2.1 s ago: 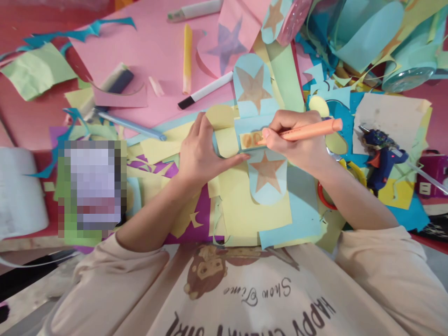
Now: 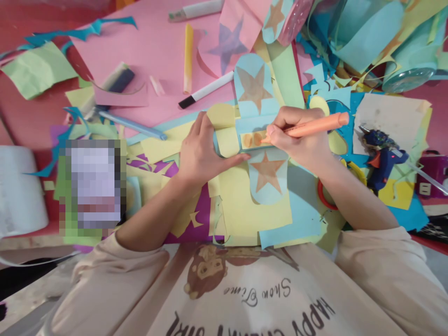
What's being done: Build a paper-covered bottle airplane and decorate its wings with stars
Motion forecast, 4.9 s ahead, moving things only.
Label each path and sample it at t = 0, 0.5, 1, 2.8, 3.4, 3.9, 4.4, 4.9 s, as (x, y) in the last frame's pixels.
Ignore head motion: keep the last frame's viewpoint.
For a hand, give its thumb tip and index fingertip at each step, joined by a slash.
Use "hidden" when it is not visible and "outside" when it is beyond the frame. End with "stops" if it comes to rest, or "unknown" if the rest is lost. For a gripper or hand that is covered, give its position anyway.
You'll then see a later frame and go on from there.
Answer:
orange marker pen: (307, 129) (308, 128) (327, 113) (320, 124) (316, 127) stops
right hand: (262, 129)/(289, 142) (258, 128)/(287, 142) (275, 108)/(292, 129) (277, 120)/(303, 133) (277, 119)/(290, 139) (273, 127)/(292, 144) (272, 125)/(294, 140) (276, 119)/(295, 139)

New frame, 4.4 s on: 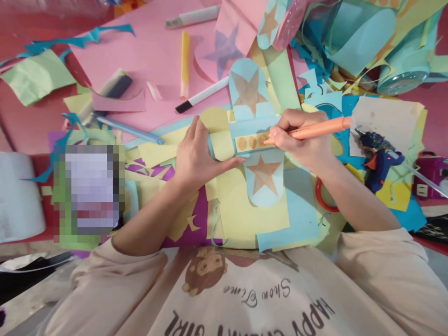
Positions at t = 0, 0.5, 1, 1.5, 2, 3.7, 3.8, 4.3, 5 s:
orange marker pen: (309, 131) (310, 131) (309, 131) (311, 129) (311, 129) (316, 128) (314, 129) (313, 131) (320, 123)
left hand: (244, 162)/(220, 122) (244, 163)/(220, 121) (243, 162)/(219, 119) (243, 163)/(219, 120) (243, 163)/(219, 121) (237, 156)/(214, 116) stops
right hand: (268, 130)/(289, 144) (271, 124)/(290, 143) (271, 132)/(293, 145) (271, 122)/(292, 141) (268, 129)/(292, 143) (272, 118)/(290, 135) (272, 119)/(290, 135) (265, 130)/(294, 141) (274, 117)/(297, 135)

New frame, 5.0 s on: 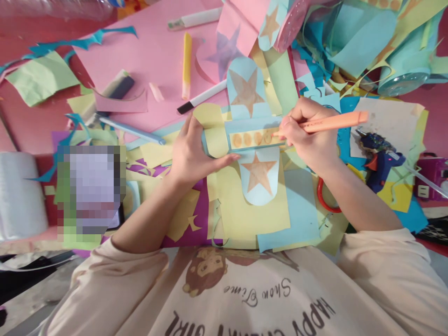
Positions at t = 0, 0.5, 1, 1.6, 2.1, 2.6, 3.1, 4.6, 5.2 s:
orange marker pen: (321, 124) (316, 131) (314, 131) (321, 125) (315, 131) (315, 128) (320, 124) (316, 128) (320, 125)
right hand: (275, 118)/(297, 136) (276, 119)/(292, 139) (267, 128)/(298, 141) (276, 116)/(296, 134) (274, 123)/(293, 141) (269, 127)/(294, 139) (277, 115)/(299, 134) (270, 124)/(297, 140) (275, 119)/(298, 138)

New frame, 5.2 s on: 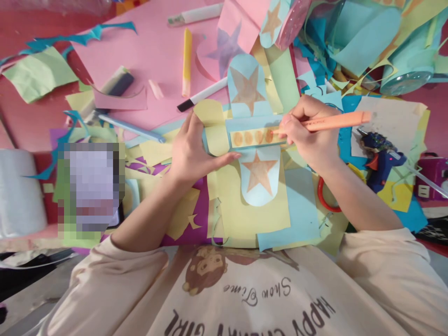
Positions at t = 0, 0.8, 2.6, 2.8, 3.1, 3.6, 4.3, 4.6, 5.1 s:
orange marker pen: (322, 123) (330, 119) hidden (330, 115) (335, 113) (329, 118) (331, 115) (332, 115) (330, 118)
right hand: (276, 118)/(299, 137) (279, 110)/(302, 128) unknown

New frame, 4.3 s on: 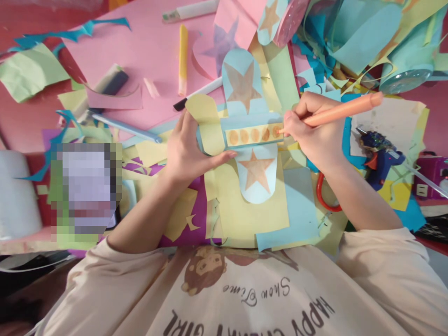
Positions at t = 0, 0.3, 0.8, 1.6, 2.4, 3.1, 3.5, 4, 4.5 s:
orange marker pen: (330, 115) (331, 114) (329, 117) (329, 115) (333, 113) (327, 119) (324, 121) (329, 115) (352, 108)
right hand: (282, 112)/(302, 131) (279, 112)/(301, 131) (277, 113)/(299, 132) (274, 115)/(303, 132) (285, 108)/(306, 128) (274, 122)/(305, 134) (276, 119)/(302, 135) (278, 118)/(305, 131) (328, 74)/(293, 102)

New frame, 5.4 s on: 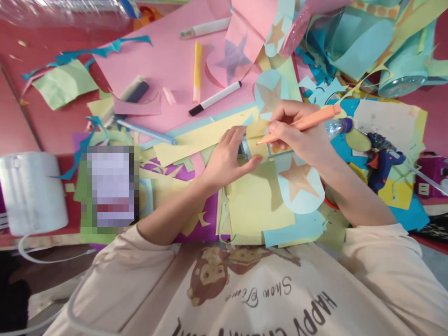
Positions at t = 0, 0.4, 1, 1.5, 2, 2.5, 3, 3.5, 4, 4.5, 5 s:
orange marker pen: (300, 125) (294, 132) (294, 131) (305, 125) (327, 119) (300, 143) (299, 148) (293, 155) (286, 158) (302, 142) (303, 140)
paper-covered bottle airplane with star wings: (286, 143) (285, 143) (286, 142) (285, 142) (280, 138) stops
left hand: (262, 158)/(256, 132) (262, 160)/(256, 134) (262, 160)/(255, 135) (262, 160)/(256, 134) (260, 159)/(246, 127) (258, 161)/(246, 125) (258, 160)/(246, 126) (259, 161)/(245, 125) (258, 161)/(246, 126) (237, 165)/(231, 119) (53, 185)/(46, 142)
right hand: (258, 124)/(278, 136) (256, 129)/(277, 142) (263, 129)/(284, 142) (266, 120)/(292, 136) (296, 104)/(285, 124) (268, 140)/(273, 145) (270, 145)/(276, 153) (270, 155)/(271, 161) (261, 160)/(261, 165) (276, 136)/(265, 145) (278, 133)/(265, 142)

